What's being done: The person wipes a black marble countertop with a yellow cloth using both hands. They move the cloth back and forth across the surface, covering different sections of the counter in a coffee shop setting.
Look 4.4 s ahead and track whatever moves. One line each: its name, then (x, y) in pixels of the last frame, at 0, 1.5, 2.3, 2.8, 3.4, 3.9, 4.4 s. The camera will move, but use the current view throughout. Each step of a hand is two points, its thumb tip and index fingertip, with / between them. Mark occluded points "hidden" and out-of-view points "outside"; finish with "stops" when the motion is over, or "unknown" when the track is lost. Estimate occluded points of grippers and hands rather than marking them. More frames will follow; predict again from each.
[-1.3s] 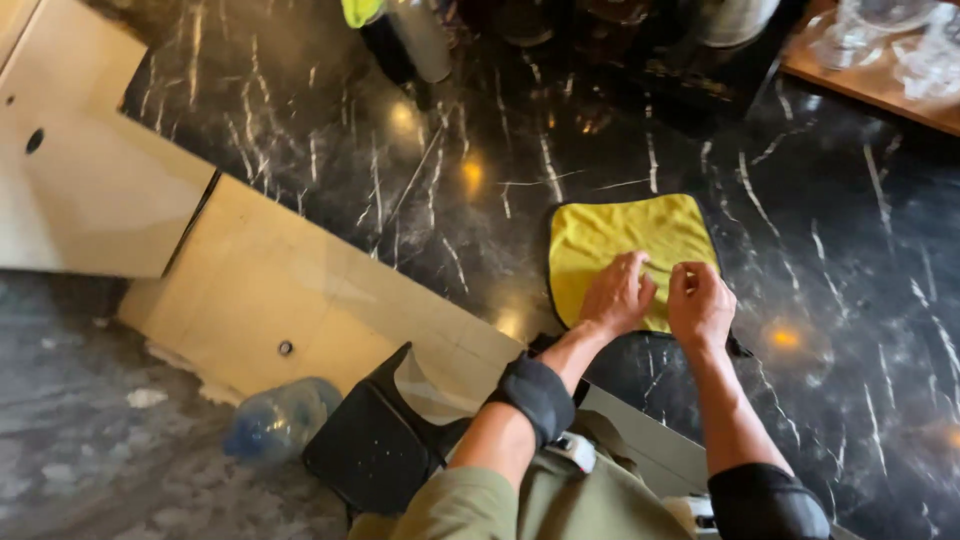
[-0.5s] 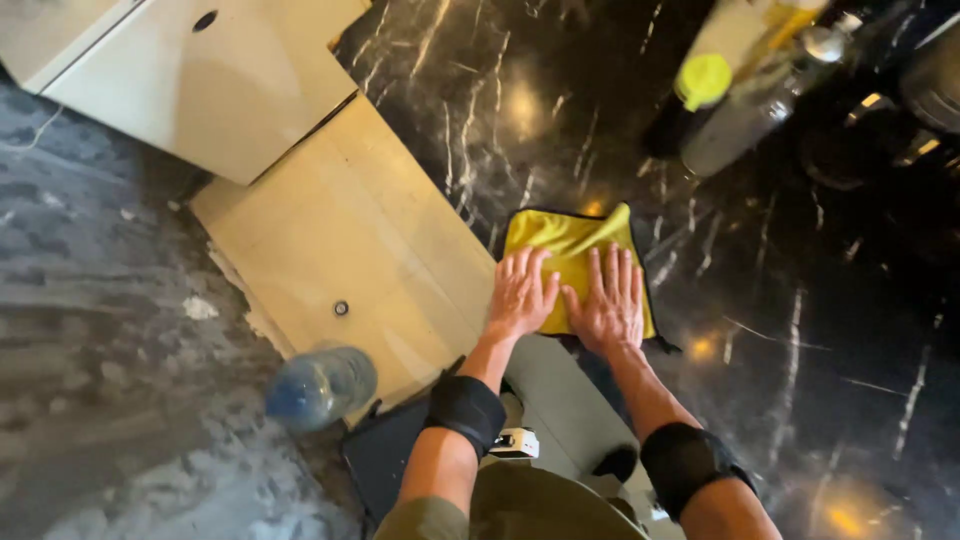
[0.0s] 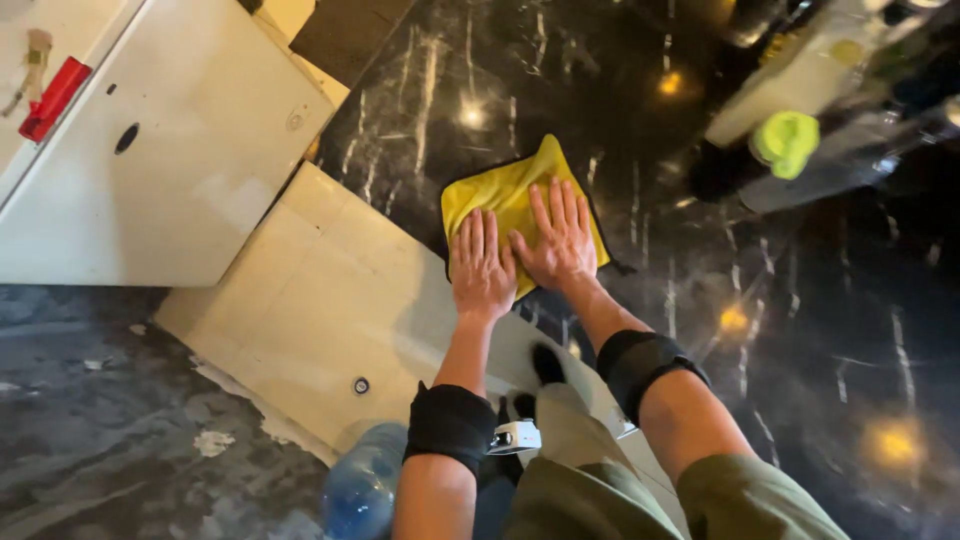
yellow cloth with dark trim: (522, 220) (427, 53) outside outside (446, 26) (423, 80) (476, 132)
left hand: (507, 246)/(487, 212) (403, 65)/(430, 30) outside outside (422, 10)/(464, 7) (412, 60)/(449, 74) (458, 111)/(501, 120)
right hand: (513, 236)/(537, 184) (419, 56)/(463, 52) outside outside (426, 35)/(450, 59) (409, 80)/(423, 117) (469, 137)/(486, 178)

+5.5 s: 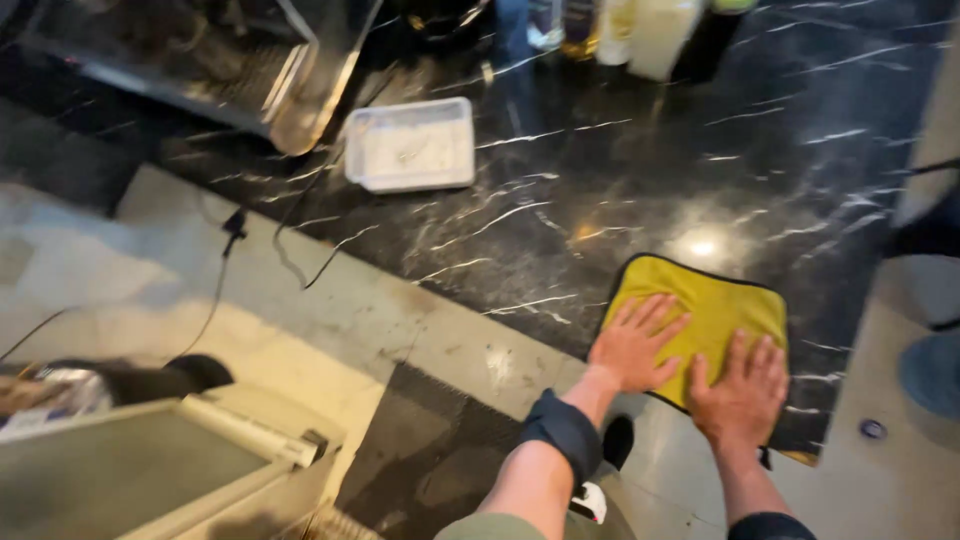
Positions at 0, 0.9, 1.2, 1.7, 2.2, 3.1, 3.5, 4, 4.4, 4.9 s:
yellow cloth with dark trim: (699, 333) (708, 323) (738, 295) (778, 231) (804, 188) (850, 38) outside outside outside outside
left hand: (677, 362)/(687, 314) (698, 337)/(708, 290) (726, 310)/(734, 260) (779, 239)/(770, 200) (809, 198)/(796, 160) (856, 51)/(843, 15) outside outside outside outside
right hand: (694, 360)/(738, 329) (708, 341)/(758, 316) (740, 307)/(792, 284) (782, 240)/(821, 211) (811, 196)/(844, 162) (856, 50)/(883, 5) outside outside outside outside

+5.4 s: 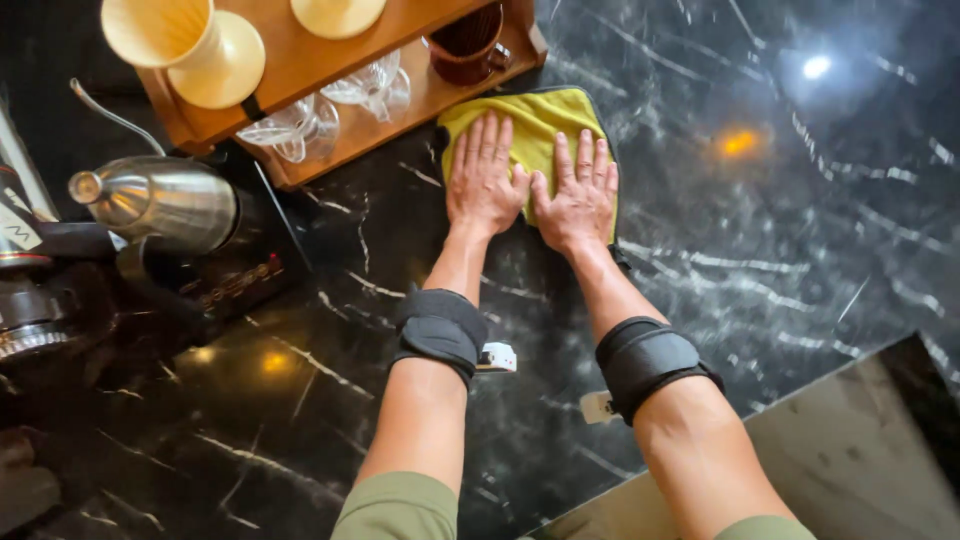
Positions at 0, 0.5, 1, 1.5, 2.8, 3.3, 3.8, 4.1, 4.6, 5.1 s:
yellow cloth with dark trim: (528, 156) (622, 59) outside (622, 43) outside outside outside outside outside outside
left hand: (522, 167)/(503, 118) (617, 81)/(603, 37) outside (620, 64)/(606, 18) outside outside outside outside outside outside
right hand: (534, 177)/(561, 134) (623, 72)/(644, 22) outside (628, 62)/(653, 16) outside outside outside outside outside outside

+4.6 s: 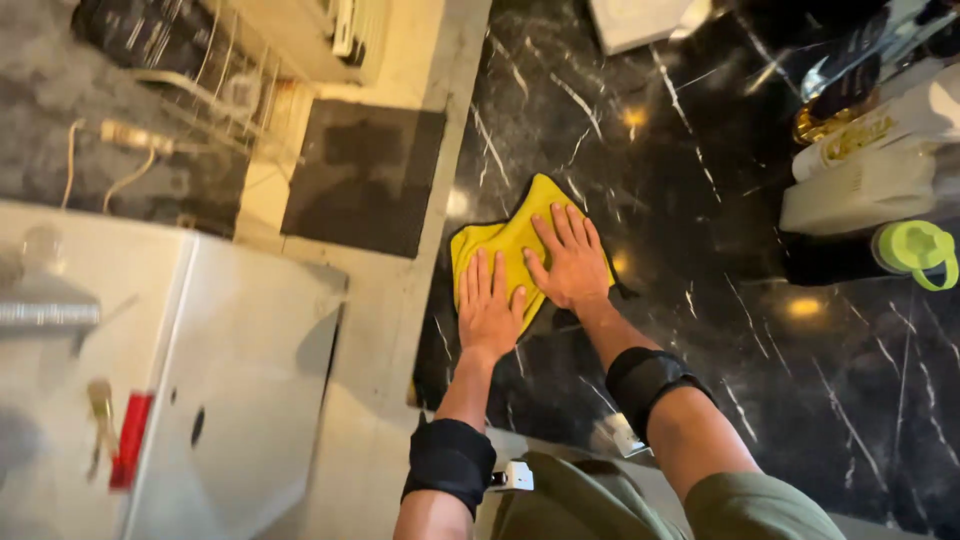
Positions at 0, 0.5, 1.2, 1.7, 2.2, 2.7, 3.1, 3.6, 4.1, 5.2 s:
yellow cloth with dark trim: (530, 258) (529, 226) (522, 256) (608, 188) (607, 222) (515, 268) (603, 328) (665, 364) (490, 389) (642, 425)
left hand: (522, 290)/(497, 251) (507, 257)/(506, 207) (493, 269)/(520, 229) (576, 206)/(609, 167) (587, 221)/(637, 198) (481, 244)/(527, 258) (568, 319)/(623, 326) (622, 365)/(672, 360) (451, 409)/(496, 410) (638, 451)/(686, 437)
right hand: (529, 254)/(538, 215) (535, 228)/(562, 201) (517, 274)/(557, 260) (608, 204)/(651, 197) (581, 236)/(623, 250) (494, 282)/(503, 309) (591, 334)/(625, 368) (647, 373)/(688, 406) (467, 417)/(488, 431) (641, 449)/(653, 465)

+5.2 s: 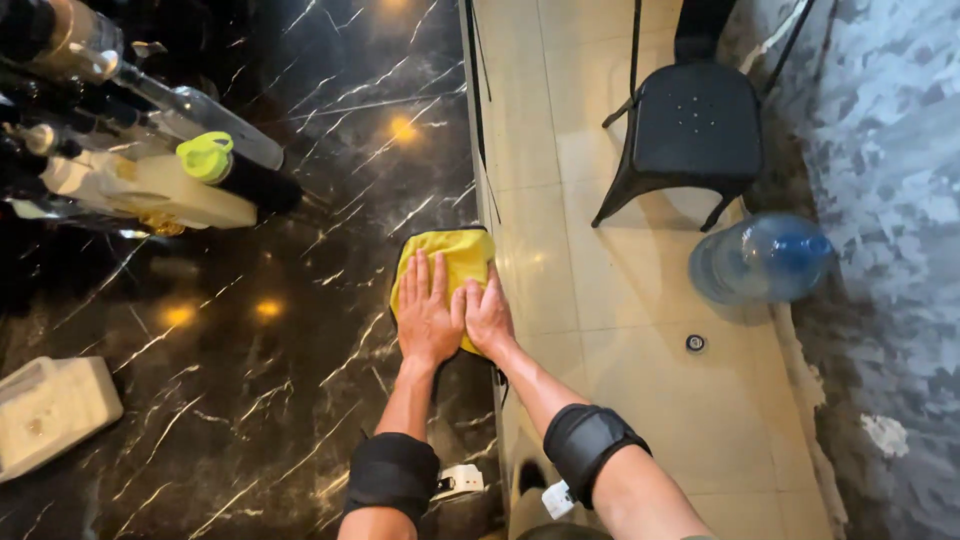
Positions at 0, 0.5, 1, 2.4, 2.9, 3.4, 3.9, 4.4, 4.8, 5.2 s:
yellow cloth with dark trim: (446, 288) (434, 176) (423, 30) outside outside outside outside outside outside outside
left hand: (463, 290)/(436, 254) (450, 167)/(422, 133) (436, 14)/outside outside outside outside outside outside outside outside
right hand: (471, 281)/(492, 260) (459, 163)/(477, 147) (449, 21)/(465, 18) outside outside outside outside outside outside outside

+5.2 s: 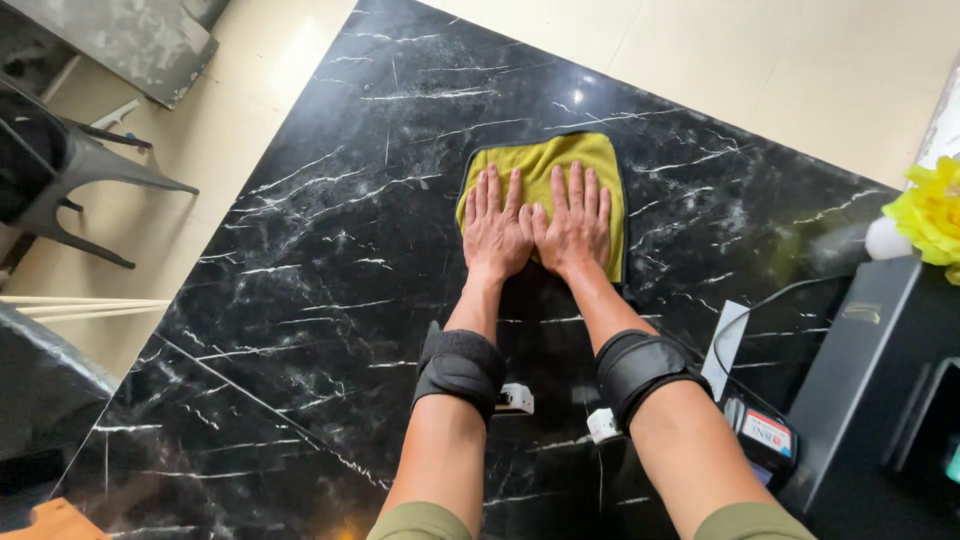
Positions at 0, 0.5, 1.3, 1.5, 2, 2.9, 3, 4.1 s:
yellow cloth with dark trim: (543, 202) (528, 392) (430, 417) (414, 320) (394, 119) (438, 299) (442, 336) outside
left hand: (529, 208)/(513, 168) (511, 400)/(496, 358) (412, 440)/(395, 398) (399, 338)/(382, 302) (382, 138)/(366, 105) (426, 313)/(404, 275) (429, 356)/(410, 317) outside
right hand: (537, 207)/(559, 165) (520, 392)/(543, 350) (425, 422)/(436, 373) (408, 327)/(418, 277) (383, 127)/(388, 82) (435, 305)/(443, 255) (441, 345)/(446, 295) outside

